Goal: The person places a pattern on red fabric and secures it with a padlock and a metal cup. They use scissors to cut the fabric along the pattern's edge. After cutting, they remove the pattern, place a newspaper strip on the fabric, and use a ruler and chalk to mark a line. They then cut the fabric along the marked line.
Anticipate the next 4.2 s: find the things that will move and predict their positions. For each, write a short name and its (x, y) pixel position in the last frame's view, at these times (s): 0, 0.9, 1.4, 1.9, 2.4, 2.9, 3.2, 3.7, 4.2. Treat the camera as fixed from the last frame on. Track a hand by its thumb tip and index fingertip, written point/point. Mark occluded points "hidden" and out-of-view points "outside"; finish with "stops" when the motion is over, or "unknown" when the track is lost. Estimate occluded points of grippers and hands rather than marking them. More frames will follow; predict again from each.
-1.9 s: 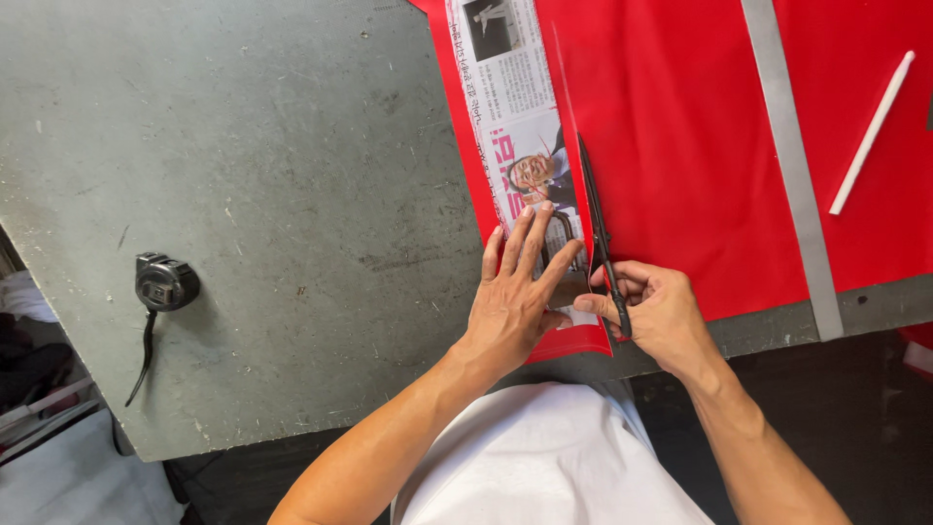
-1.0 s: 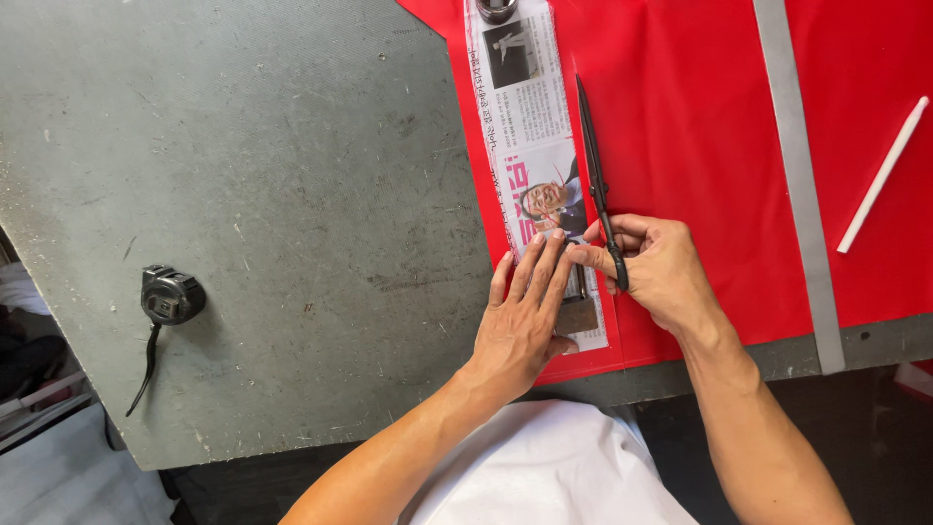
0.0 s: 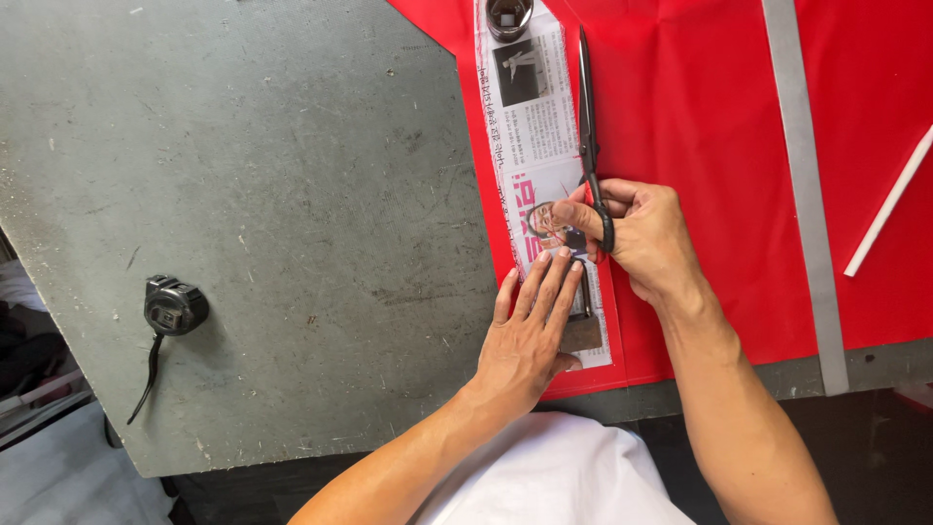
black tailor's scissors: (589, 149) (638, 105) (647, 67) (633, 38) (607, 11) outside outside outside (742, 178)
left hand: (573, 367)/(575, 267) (547, 18)/outside (542, 4)/outside (544, 8)/outside (546, 9)/outside (543, 15)/outside (543, 14)/outside (542, 21)/outside outside
right hand: (563, 207)/(568, 207) (645, 159)/(633, 160) (655, 142)/(662, 125) (640, 112)/(651, 99) (614, 87)/(623, 77) (592, 63)/(610, 57) (575, 41)/(588, 32) (572, 32)/(584, 24) (748, 246)/(754, 213)

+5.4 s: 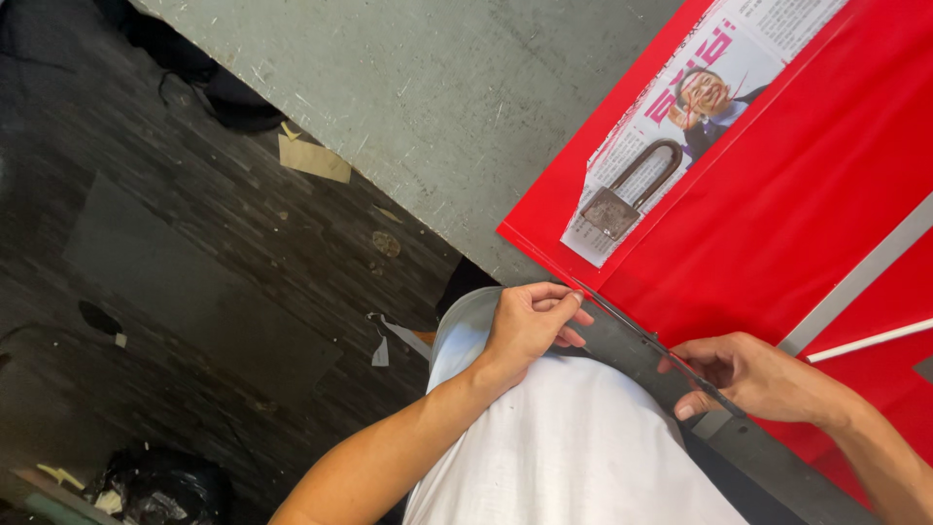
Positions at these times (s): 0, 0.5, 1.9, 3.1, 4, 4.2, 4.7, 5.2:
black tailor's scissors: (659, 347) (654, 347) (631, 329) (551, 412) (503, 367) (504, 367) (516, 358) (530, 350)
red fabric edge strip: hidden hidden hidden (587, 250) (575, 263) stops
left hand: (578, 294)/(583, 303) (576, 296)/(581, 300) (582, 304)/(587, 307) (564, 247)/(568, 239) (548, 256)/(557, 252) (547, 255)/(556, 252) (542, 254)/(551, 253) (538, 252)/(546, 251)
right hand: (669, 413)/(662, 374) (657, 416)/(660, 372) (634, 397)/(646, 364) (533, 471)/(539, 443) (452, 397)/(472, 378) (455, 398)/(472, 381) (469, 388)/(484, 376) (480, 381)/(497, 373)

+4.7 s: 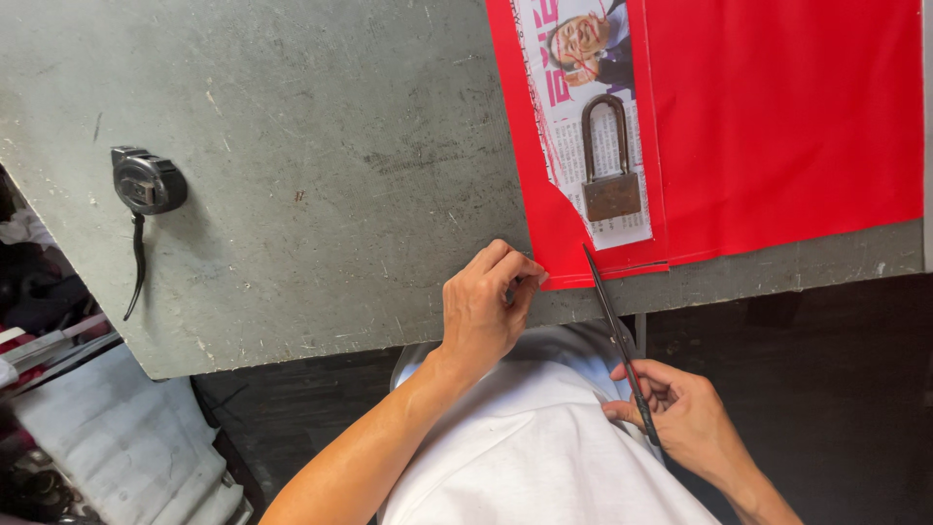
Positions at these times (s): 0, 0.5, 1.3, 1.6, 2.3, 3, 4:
black tailor's scissors: (621, 346) (623, 331) (626, 303) (627, 290) (625, 264) (626, 246) (563, 285)
red fabric edge strip: (557, 260) (556, 261) (552, 260) (551, 258) (548, 256) (554, 254) (522, 260)
left hand: (534, 278)/(536, 275) (530, 280)/(531, 277) (528, 280)/(528, 278) (527, 278)/(525, 278) (526, 280)/(523, 279) (526, 278)/(523, 277) (525, 186)/(526, 192)
right hand: (605, 409)/(612, 382) (605, 399)/(618, 374) (619, 377)/(631, 348) (624, 364)/(638, 338) (627, 337)/(647, 308) (630, 323)/(656, 294) (543, 356)/(556, 332)

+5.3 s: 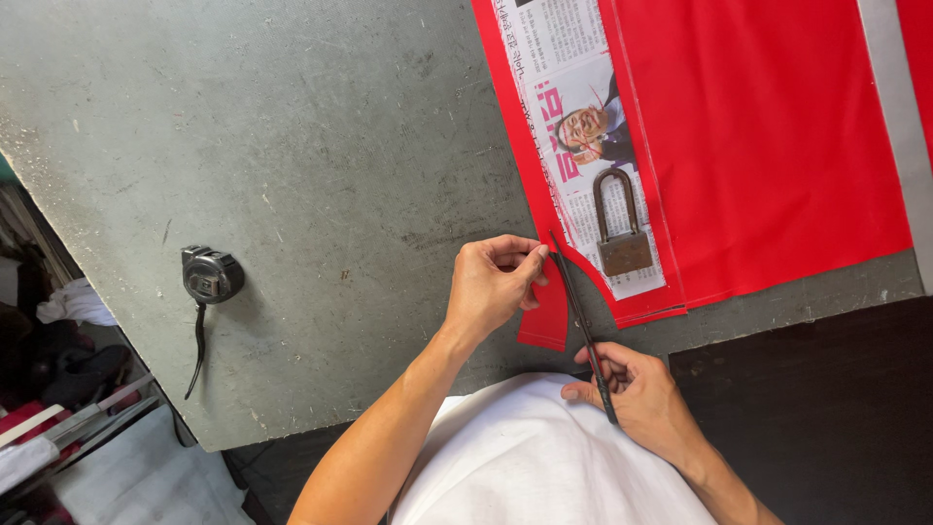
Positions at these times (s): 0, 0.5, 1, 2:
black tailor's scissors: (583, 327) (577, 310) (570, 288) (552, 225)
right hand: (565, 392)/(579, 370) (558, 379)/(573, 354) (548, 355)/(564, 333) (531, 294)/(546, 276)

